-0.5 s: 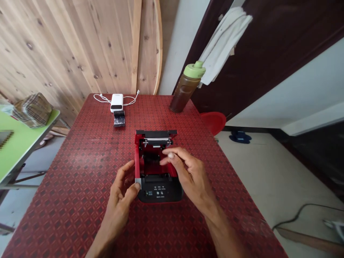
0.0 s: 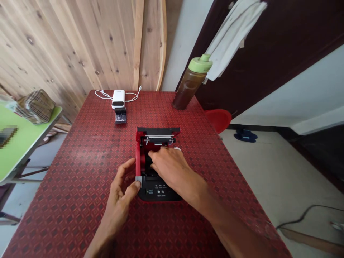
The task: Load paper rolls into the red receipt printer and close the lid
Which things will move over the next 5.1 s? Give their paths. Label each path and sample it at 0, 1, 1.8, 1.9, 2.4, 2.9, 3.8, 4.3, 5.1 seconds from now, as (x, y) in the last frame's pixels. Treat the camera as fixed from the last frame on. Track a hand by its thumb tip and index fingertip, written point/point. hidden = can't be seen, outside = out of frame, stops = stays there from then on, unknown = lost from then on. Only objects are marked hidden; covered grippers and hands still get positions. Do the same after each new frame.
black paper roll with white core: (152, 162) (199, 191) (187, 194) (187, 194) (187, 194) hidden hidden hidden hidden
black paper roll with white core: hidden (179, 154) (179, 154) (179, 154) (189, 152) (156, 162) (151, 161) (152, 162) hidden
red receipt printer's black lid: (158, 134) (158, 134) (158, 134) (158, 134) (158, 134) (158, 134) (158, 134) (158, 134) (158, 153)
left hand: (139, 177)/(137, 160) (139, 176)/(133, 159) (140, 175)/(134, 159) (140, 175)/(134, 159) (140, 176)/(135, 159) (139, 176)/(137, 160) (140, 176)/(137, 160) (139, 177)/(137, 160) (142, 157)/(139, 157)
right hand: (154, 161)/(151, 162) (196, 195)/(191, 189) (203, 179)/(195, 179) (198, 167)/(192, 158) (184, 156)/(178, 148) (164, 167)/(157, 165) (159, 159)/(145, 156) (154, 167)/(154, 176) (171, 181)/(162, 182)

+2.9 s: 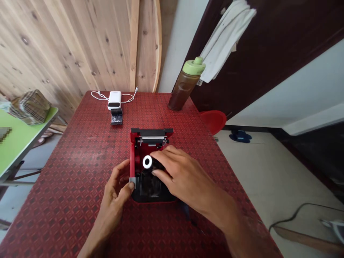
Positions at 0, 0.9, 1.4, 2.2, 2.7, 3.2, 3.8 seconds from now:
red receipt printer's black lid: (152, 135) (152, 135) (152, 135) (152, 154) (150, 157) stops
left hand: (133, 177)/(132, 161) (134, 177)/(132, 161) (133, 178)/(132, 161) (136, 158)/(133, 158) (137, 164)/(133, 149) (133, 175)/(130, 157) (135, 175)/(131, 158)
right hand: (158, 168)/(151, 166) (154, 159)/(140, 157) (148, 168)/(148, 176) (164, 181)/(156, 182) (160, 181)/(154, 183) (163, 193)/(159, 185) (165, 197)/(165, 192)

